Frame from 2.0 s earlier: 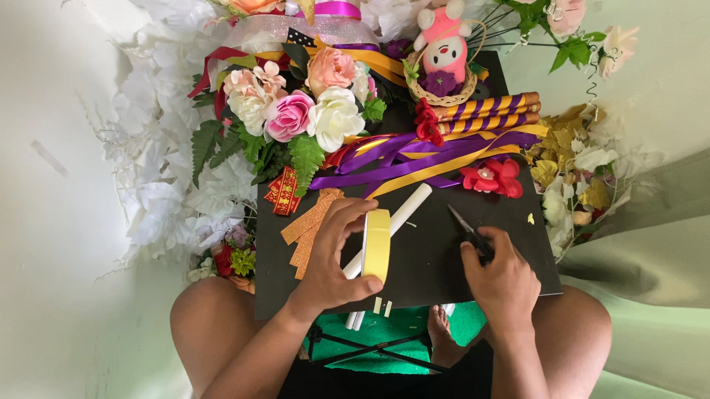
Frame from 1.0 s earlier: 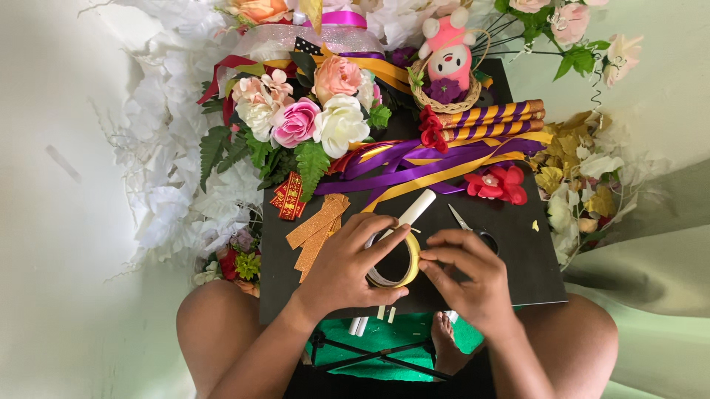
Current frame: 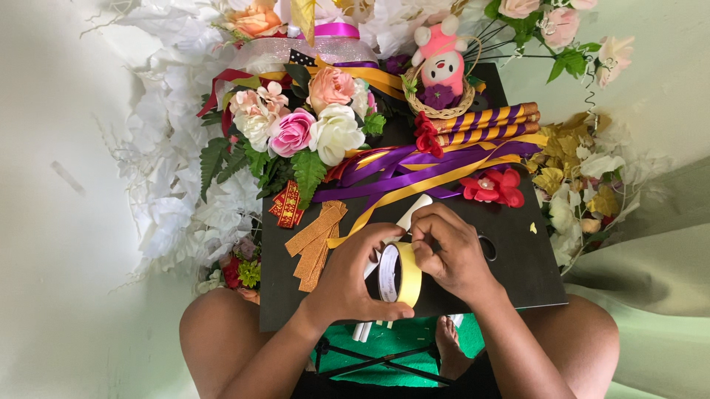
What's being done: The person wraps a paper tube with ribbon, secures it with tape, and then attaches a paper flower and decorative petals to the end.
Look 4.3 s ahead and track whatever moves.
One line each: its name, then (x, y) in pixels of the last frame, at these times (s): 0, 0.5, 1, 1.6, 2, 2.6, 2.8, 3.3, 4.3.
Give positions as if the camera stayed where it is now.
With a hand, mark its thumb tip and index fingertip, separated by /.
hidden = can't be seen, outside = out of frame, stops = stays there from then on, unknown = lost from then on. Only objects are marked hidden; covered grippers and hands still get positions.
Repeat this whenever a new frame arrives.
yellow tape roll: (399, 274) (406, 281) (401, 275) (393, 271) (392, 272) (399, 296) (402, 301) (404, 308) (432, 255)
black-handled scissors: (486, 246) (486, 246) (486, 246) (463, 240) (469, 239) (456, 284) (455, 287) (455, 291) (436, 276)
left hand: (413, 320)/(403, 230) (413, 318)/(397, 252) (405, 298)/(408, 240) (401, 310)/(393, 232) (404, 306)/(402, 242) (402, 332)/(416, 266) (404, 338)/(421, 272) (407, 344)/(426, 280) (391, 280)/(370, 208)
right hand: (415, 239)/(420, 245) (420, 244)/(420, 246) (450, 232)/(457, 217) (471, 260)/(472, 233) (469, 256)/(458, 218) (465, 312)/(434, 283) (462, 313)/(434, 287) (450, 313)/(427, 294) (426, 292)/(429, 260)

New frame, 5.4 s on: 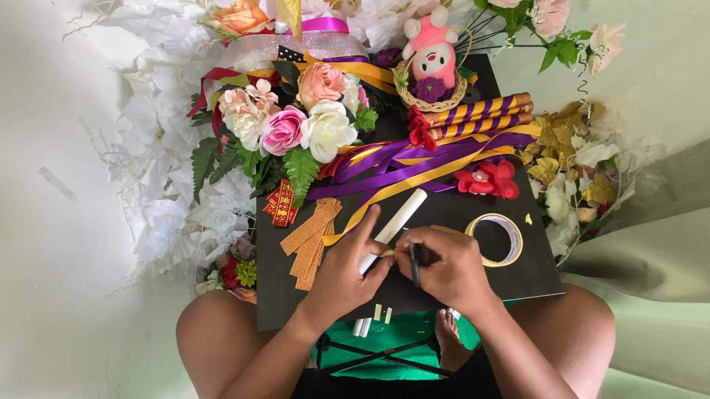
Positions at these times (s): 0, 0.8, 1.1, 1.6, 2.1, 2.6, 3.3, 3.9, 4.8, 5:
black-handled scissors: (414, 262) (396, 282) (391, 279) (390, 277) (389, 275) (397, 278) (405, 294) (486, 255) (493, 241) (493, 241)
small yellow tape piece: (386, 254) (371, 233) (376, 237) (375, 238) (373, 237) (354, 225) (382, 228) (372, 212) (380, 214) (382, 217)
small yellow tape piece: hidden hidden hidden hidden hidden (380, 243) (382, 269) (386, 246) (399, 245) (399, 246)
left hand: (390, 262)/(378, 208) (366, 234)/(367, 241) (373, 238)/(374, 243) (374, 238)/(373, 244) (372, 238)/(371, 243) (358, 232)/(360, 228) (379, 263)/(381, 234) (375, 253)/(373, 218) (376, 263)/(380, 219) (378, 271)/(383, 220)
right hand: (394, 254)/(400, 242) (369, 294)/(377, 279) (364, 292)/(369, 275) (365, 291)/(369, 272) (364, 291)/(368, 270) (371, 296)/(376, 266) (390, 327)/(388, 289) (456, 264)/(497, 268) (419, 252)/(415, 237) (409, 249)/(406, 243)

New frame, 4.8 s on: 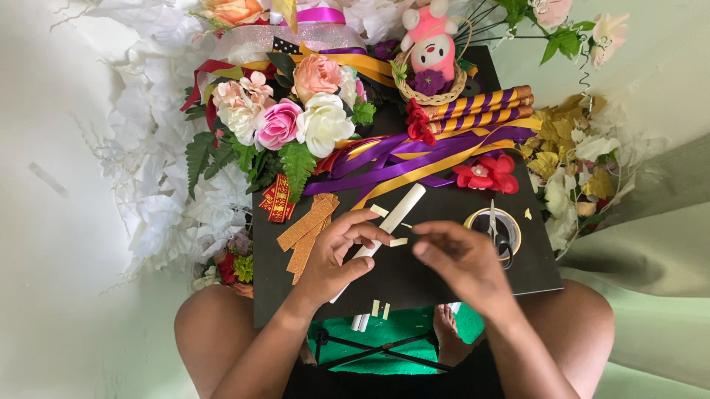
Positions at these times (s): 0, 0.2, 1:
right hand: (418, 248)/(414, 233) (408, 245)/(405, 239) (401, 301)/(410, 305)

